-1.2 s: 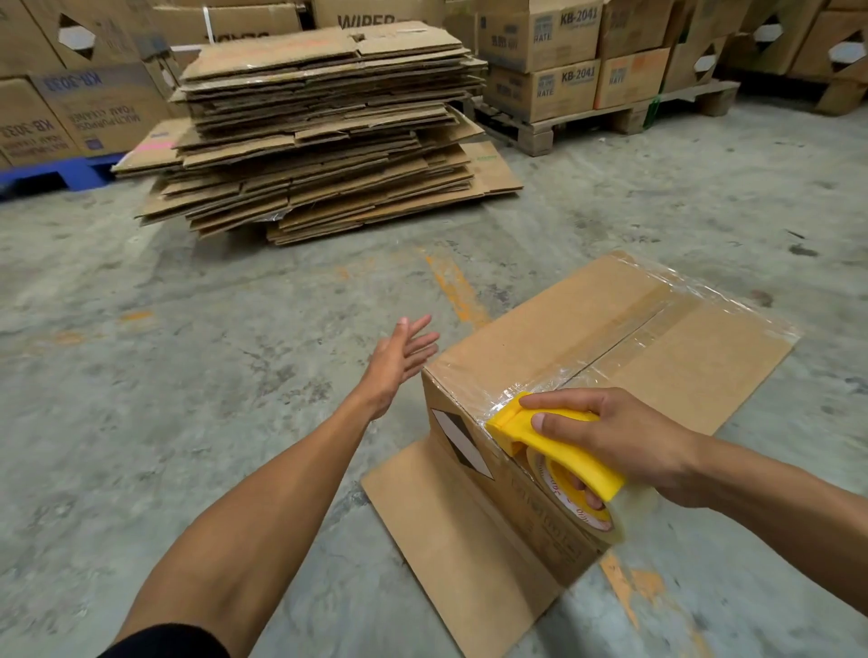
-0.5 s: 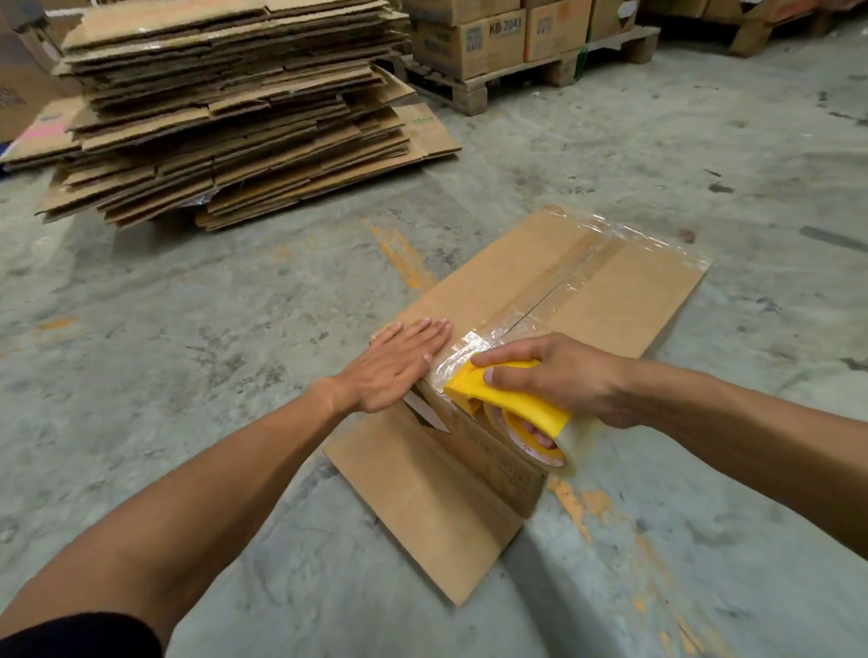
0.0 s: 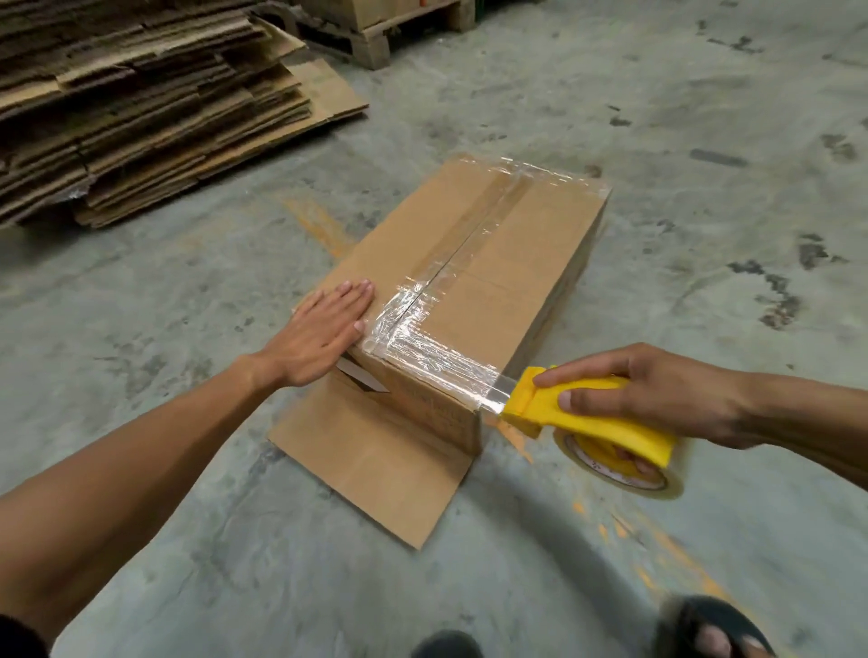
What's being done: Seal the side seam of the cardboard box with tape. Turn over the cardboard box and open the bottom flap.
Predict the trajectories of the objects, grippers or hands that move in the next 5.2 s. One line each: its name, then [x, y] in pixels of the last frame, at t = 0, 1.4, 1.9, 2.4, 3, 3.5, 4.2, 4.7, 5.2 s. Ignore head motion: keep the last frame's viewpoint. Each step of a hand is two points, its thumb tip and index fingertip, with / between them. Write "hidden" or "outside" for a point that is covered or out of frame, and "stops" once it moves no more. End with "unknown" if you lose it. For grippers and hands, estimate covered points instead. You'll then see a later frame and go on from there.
brown cardboard box with blue print: [454, 305] [454, 296] [388, 328] [381, 324] [372, 313] [334, 318] [268, 299] [274, 294] [277, 294]
yellow tape dispenser: [597, 434] [591, 498] [403, 546] [349, 493] stops
left hand: [361, 321]/[372, 285] [448, 388]/[459, 334] [234, 433]/[246, 383] [203, 399]/[200, 369] [230, 335]/[193, 309] [166, 341]/[133, 320] [126, 391]/[104, 392] [38, 330]/[1, 325] [72, 301]/[25, 302]
right hand: [560, 396]/[536, 383] [517, 488]/[495, 488] [460, 517]/[413, 553] [429, 520]/[407, 530] [459, 251]/[469, 225] [439, 220]/[453, 216] [430, 213]/[446, 212] [416, 170]/[417, 170] [394, 176]/[399, 167]

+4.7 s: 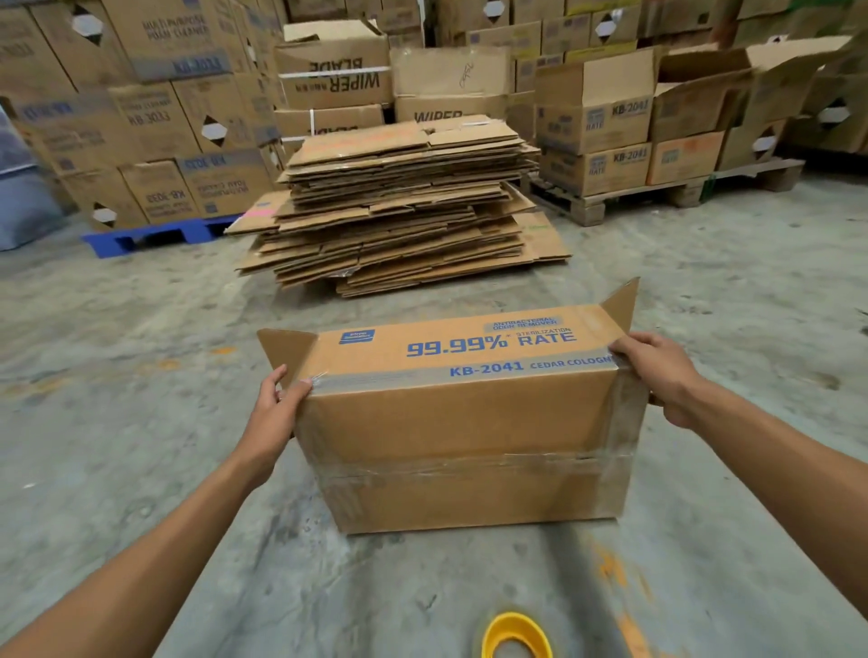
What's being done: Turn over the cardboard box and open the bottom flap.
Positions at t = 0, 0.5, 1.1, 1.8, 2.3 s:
brown cardboard box with blue print: [468, 418] [467, 420] [437, 379] [448, 420] [452, 429]
left hand: [308, 376]/[289, 363] [332, 363]/[305, 352] [305, 400]/[257, 367] [342, 494]/[298, 470] [349, 509]/[323, 513]
right hand: [609, 342]/[608, 339] [586, 342]/[591, 332] [556, 379]/[580, 328] [569, 442]/[599, 425] [560, 454]/[591, 462]

